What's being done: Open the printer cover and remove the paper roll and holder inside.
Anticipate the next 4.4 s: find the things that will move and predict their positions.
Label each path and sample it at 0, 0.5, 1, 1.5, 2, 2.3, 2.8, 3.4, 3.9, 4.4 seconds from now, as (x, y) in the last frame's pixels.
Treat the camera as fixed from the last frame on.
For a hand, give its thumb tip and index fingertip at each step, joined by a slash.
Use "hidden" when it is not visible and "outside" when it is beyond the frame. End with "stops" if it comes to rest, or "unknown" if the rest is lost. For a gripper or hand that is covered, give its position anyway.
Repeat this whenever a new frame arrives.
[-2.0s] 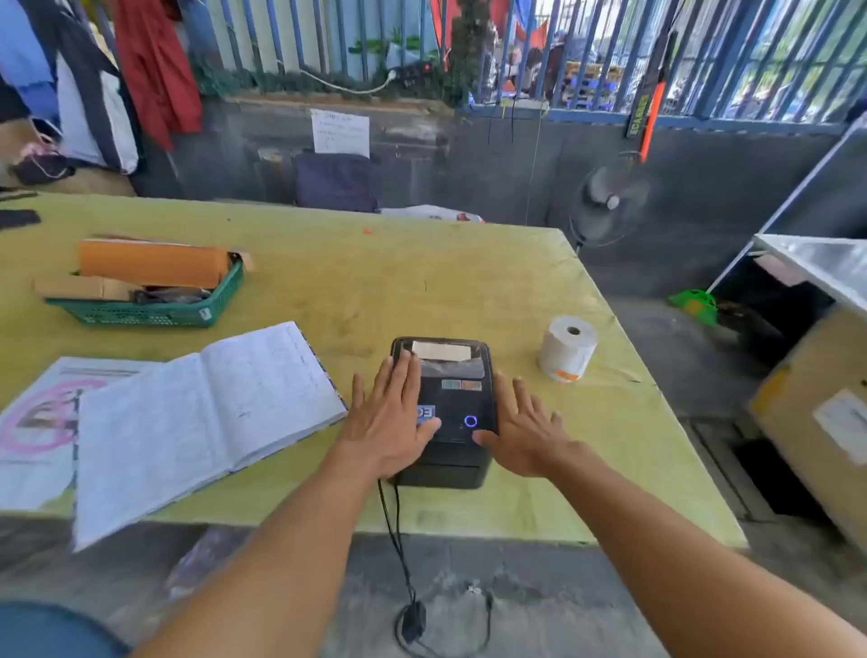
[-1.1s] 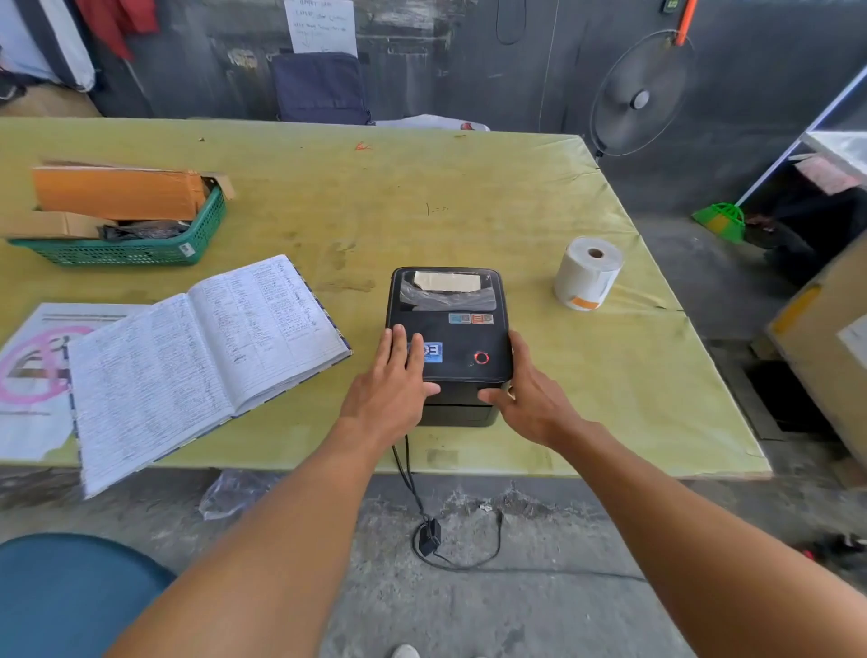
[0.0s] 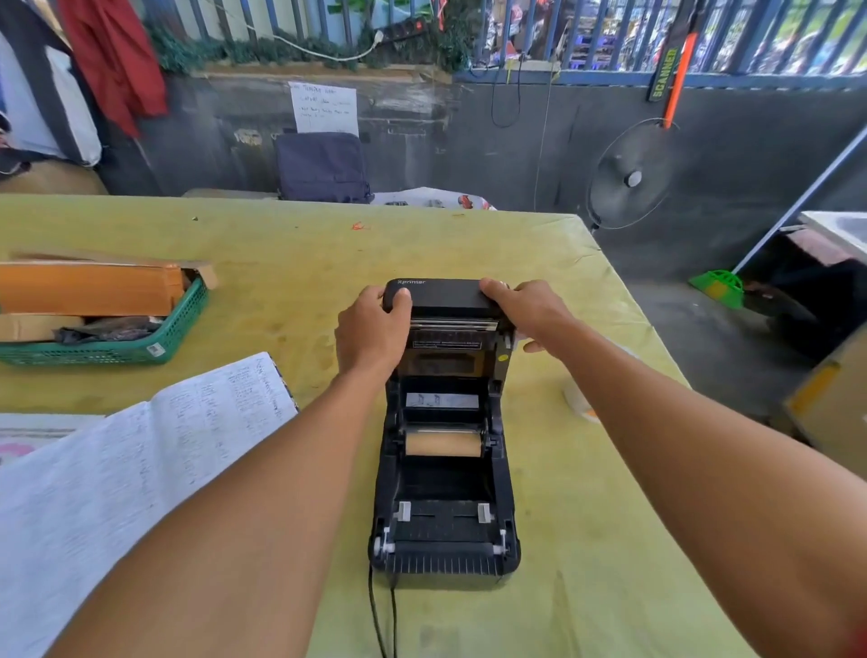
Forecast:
brown cardboard core: (443, 442) (443, 442) (443, 446) (448, 417) (529, 452) (585, 476) (635, 471) (612, 469) (595, 430) (584, 415)
black holder spindle: hidden hidden hidden hidden hidden hidden (675, 473) (646, 469) (644, 428) (646, 504)
black holder end plate: hidden hidden (485, 447) (494, 411) (579, 485) (644, 503) (716, 487) (722, 519) (712, 503) (712, 503)
black holder end plate: hidden hidden (403, 440) (407, 410) (467, 413) (523, 433) (570, 448) (552, 451) (537, 413) (535, 398)
left hand: (397, 288)/(392, 301) (393, 295)/(390, 311) (397, 460)/(401, 412) (414, 429)/(417, 412) (500, 429)/(490, 422) (555, 450)/(545, 448) (610, 457)/(597, 459) (588, 457)/(583, 461) (567, 421)/(566, 423) (555, 403)/(555, 409)
right hand: (483, 277)/(502, 313) (496, 283)/(504, 326) (483, 462)/(488, 419) (479, 407)/(481, 405) (568, 436)/(551, 455) (627, 484)/(612, 485) (701, 504)/(714, 498) (671, 454)/(674, 476) (697, 429)/(684, 428) (641, 452)/(634, 457)

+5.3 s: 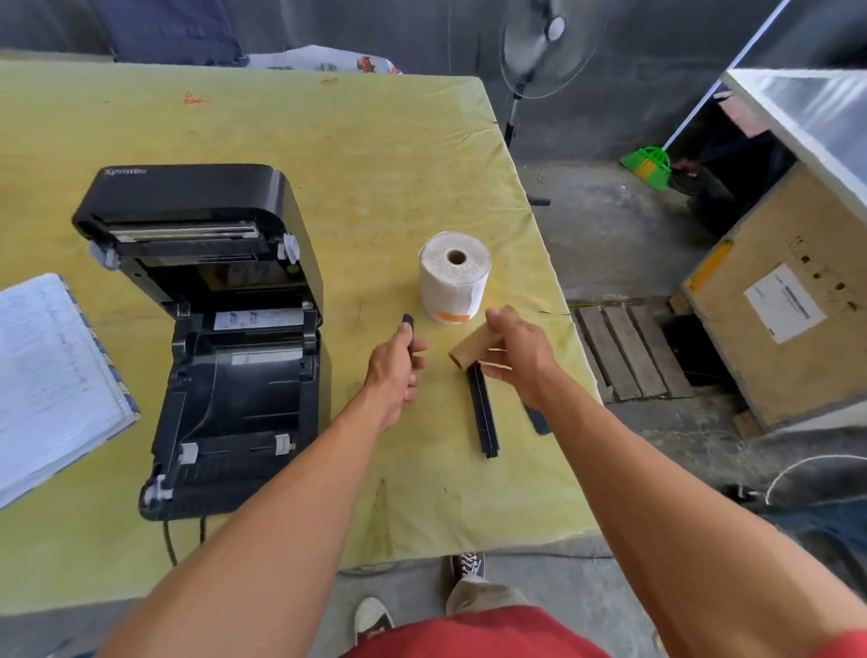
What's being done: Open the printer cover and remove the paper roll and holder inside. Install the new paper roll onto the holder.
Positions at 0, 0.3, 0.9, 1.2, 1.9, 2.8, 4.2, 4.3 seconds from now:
white paper roll: (454, 277) (454, 277) (454, 277) (454, 277) (456, 277) (452, 264) (421, 294) (425, 296)
brown cardboard core: (474, 345) (450, 399) (444, 414) (444, 414) (433, 417) stops
black holder end plate: (408, 339) (393, 379) (387, 434) stops
small orange sticker: (452, 317) (452, 317) (452, 317) (452, 317) (452, 317) (483, 251) hidden hidden
left hand: (404, 326)/(428, 348) (389, 358)/(399, 362) (363, 418)/(369, 423) (359, 412)/(378, 421) (418, 300)/(440, 258) (438, 228)/(433, 261) (388, 252)/(392, 291) (394, 254)/(398, 292)
right hand: (486, 314)/(480, 328) (429, 386)/(454, 389) (436, 411)/(450, 395) (433, 410)/(456, 394) (468, 340)/(487, 329) (461, 271)/(479, 229) (490, 300)/(486, 312) (481, 311)/(480, 322)

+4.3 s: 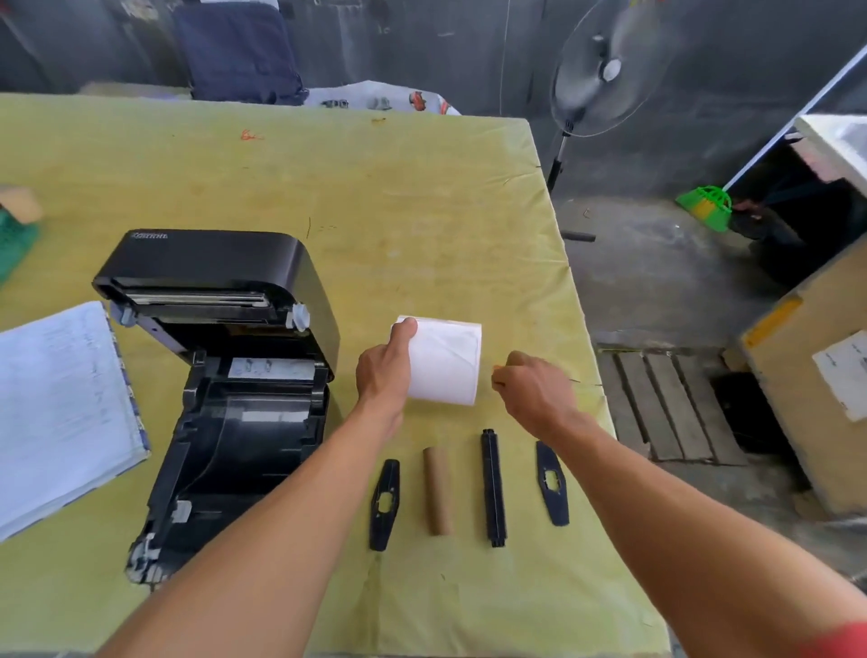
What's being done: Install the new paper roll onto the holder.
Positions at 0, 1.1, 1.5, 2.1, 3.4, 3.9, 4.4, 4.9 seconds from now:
white paper roll: (443, 360) (437, 349) (412, 384) (427, 391) (435, 344) (437, 350) (435, 368) (450, 367)
black holder spindle: (493, 487) (493, 487) (493, 487) (493, 487) (509, 333) (484, 347) (482, 366) (497, 370)
black holder end plate: (551, 482) (551, 482) (551, 482) (551, 482) (551, 482) (551, 482) (551, 482) (555, 509)
left hand: (411, 320)/(413, 357) (403, 301)/(403, 340) (372, 348)/(386, 386) (390, 352)/(396, 373) (402, 304)/(401, 333) (404, 309)/(405, 335) (405, 327)/(402, 354) (426, 326)/(418, 353)
right hand: (503, 378)/(501, 388) (448, 350)/(451, 353) (430, 377)/(429, 396) (500, 424)/(511, 429) (524, 323)/(556, 320) (497, 343)/(491, 344) (493, 359)/(480, 365) (544, 460)/(547, 442)

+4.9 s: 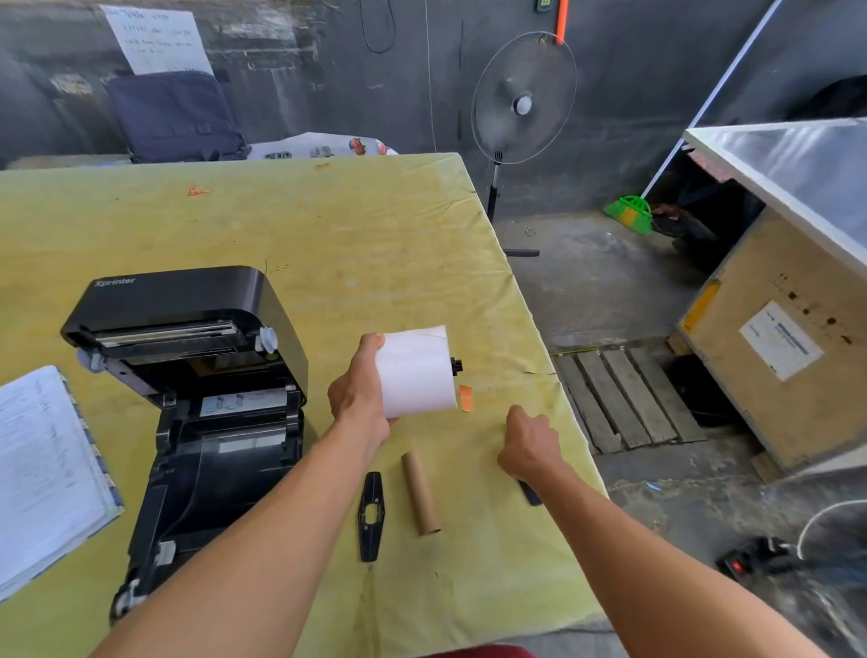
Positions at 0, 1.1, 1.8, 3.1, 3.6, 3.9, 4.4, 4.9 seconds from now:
white paper roll: (415, 370) (433, 383) (436, 365) (443, 362) (446, 350) (452, 344) (420, 332) (411, 347)
black holder spindle: (457, 366) (477, 380) (484, 363) hidden (389, 349) (395, 343) (361, 334) (355, 357)
black holder end plate: (528, 486) (492, 372) (481, 368) (500, 338) (510, 326) (517, 320) (476, 303) (459, 315)
black holder end plate: (371, 514) (371, 514) (371, 514) (371, 514) (371, 514) (374, 514) (327, 390) (346, 342)
left hand: (387, 334)/(383, 363) (402, 340)/(397, 371) (407, 325)/(400, 352) (417, 320)/(416, 350) (354, 330)/(378, 348) (387, 502)/(354, 480) (329, 376)/(341, 400) (343, 338)/(348, 373)
right hand: (513, 447)/(514, 430) (490, 361)/(487, 347) (491, 364)/(478, 350) (454, 322)/(468, 350) (464, 311)/(469, 335) (470, 309)/(469, 330) (439, 301)/(447, 322) (420, 308)/(434, 331)

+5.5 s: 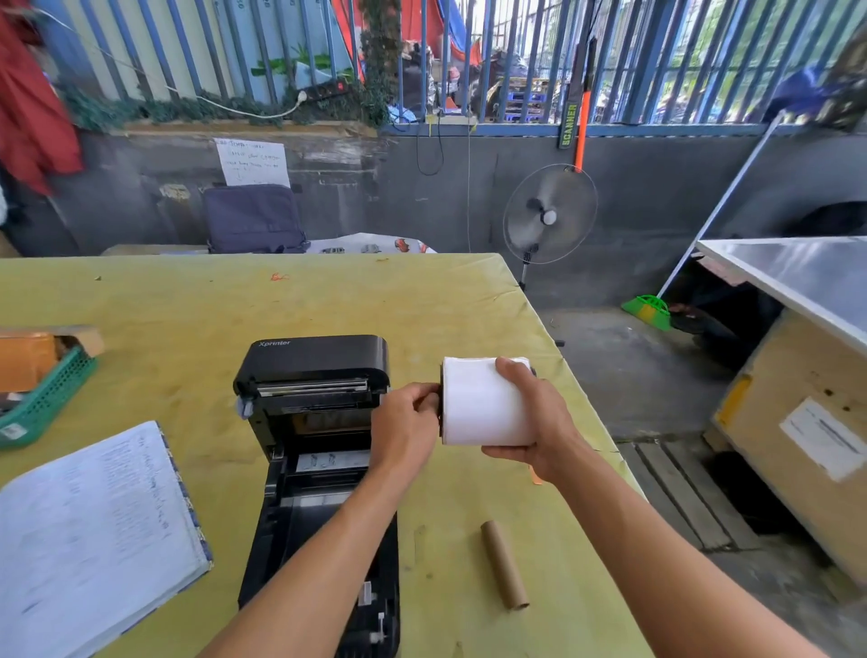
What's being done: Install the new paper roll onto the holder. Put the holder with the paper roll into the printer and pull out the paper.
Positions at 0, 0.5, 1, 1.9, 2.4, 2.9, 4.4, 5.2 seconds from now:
white paper roll: (485, 400) (486, 410) (476, 446) (441, 503) (287, 521) (314, 487) (326, 510) (322, 514)
black holder end plate: (532, 372) (529, 396) (526, 424) (493, 470) hidden hidden hidden hidden
black holder end plate: (440, 399) (432, 407) (421, 450) (388, 544) hidden hidden hidden hidden
left hand: (429, 394)/(446, 385) (466, 413)/(466, 404) (458, 450)/(456, 449) (414, 509)/(400, 486) (252, 531)/(249, 496) (287, 496)/(278, 474) (303, 518)/(286, 506) (292, 529)/(265, 469)
right hand: (495, 365)/(496, 387) (503, 379)/(503, 394) (508, 432)/(515, 446) (469, 493)/(484, 481) (307, 522)/(347, 497) (328, 481)/(360, 463) (332, 517)/(370, 496) (327, 497)/(345, 470)

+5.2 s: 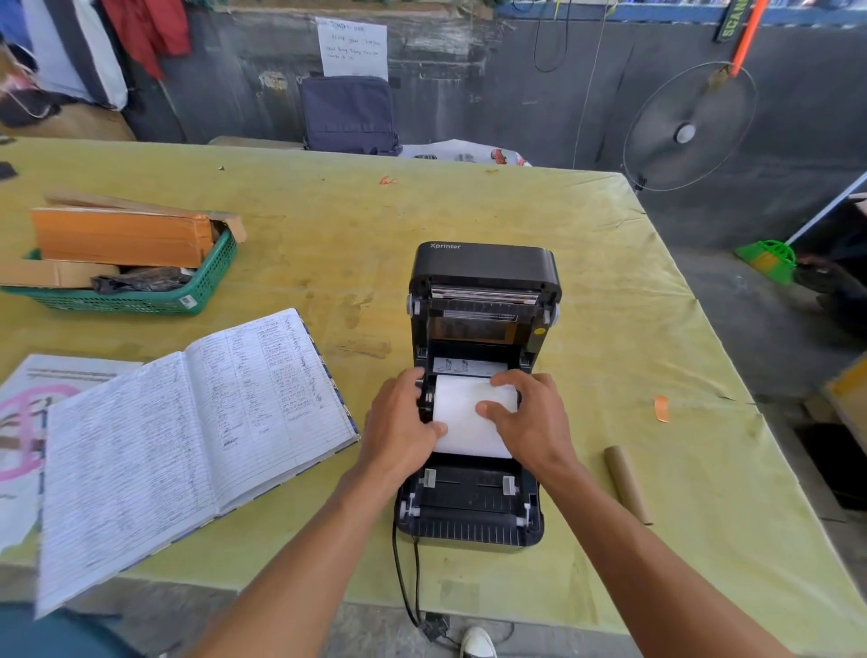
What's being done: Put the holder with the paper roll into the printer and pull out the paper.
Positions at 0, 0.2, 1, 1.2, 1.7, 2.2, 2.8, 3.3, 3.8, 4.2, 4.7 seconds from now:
left hand: (446, 422)/(419, 366) (459, 405)/(456, 357) (442, 458)/(463, 409) (428, 465)/(463, 408) (440, 479)/(439, 483) (444, 481)/(443, 485) (433, 487)/(436, 497) (446, 479)/(446, 484) (437, 498)/(455, 477) (429, 486)/(442, 492) (425, 496)/(437, 510)
right hand: (479, 400)/(493, 379) (477, 400)/(494, 382) (499, 488)/(496, 482) (498, 506)/(494, 496) (495, 488)/(483, 473) (501, 492)/(482, 481) (511, 476)/(497, 484) (493, 469)/(495, 482) (508, 492)/(494, 485) (500, 484)/(491, 483) (503, 528)/(494, 519)

